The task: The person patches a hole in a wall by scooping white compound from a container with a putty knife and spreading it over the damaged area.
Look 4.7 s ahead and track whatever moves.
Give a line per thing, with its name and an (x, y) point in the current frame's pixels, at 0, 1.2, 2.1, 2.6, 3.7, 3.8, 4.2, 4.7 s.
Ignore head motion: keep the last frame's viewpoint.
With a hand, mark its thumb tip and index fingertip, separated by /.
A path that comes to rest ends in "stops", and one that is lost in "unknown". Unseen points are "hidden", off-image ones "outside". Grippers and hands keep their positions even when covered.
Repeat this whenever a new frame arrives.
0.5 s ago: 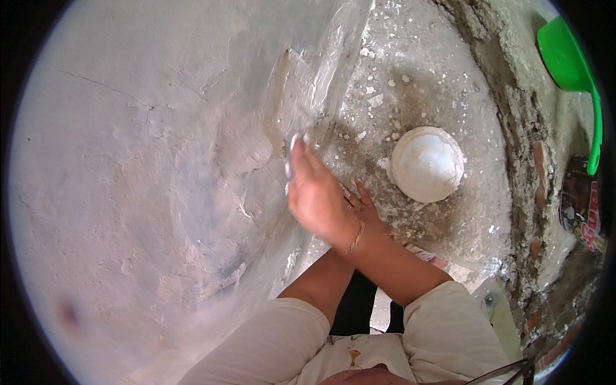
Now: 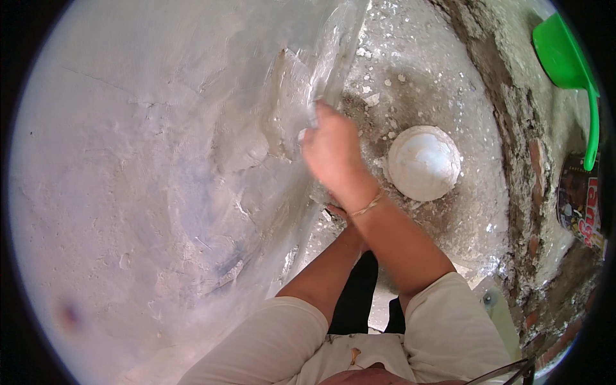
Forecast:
flat putty scraper: (314, 111) (306, 72) (297, 166) (306, 79) (282, 177) (286, 187) (439, 179) (449, 241)
right hand: (313, 134)/(316, 108) (304, 106)/(311, 67) (316, 198)/(304, 171) (308, 122)/(309, 90) (287, 209)/(289, 165) (290, 223)/(288, 180) (448, 184)/(446, 166) (462, 247)/(462, 229)

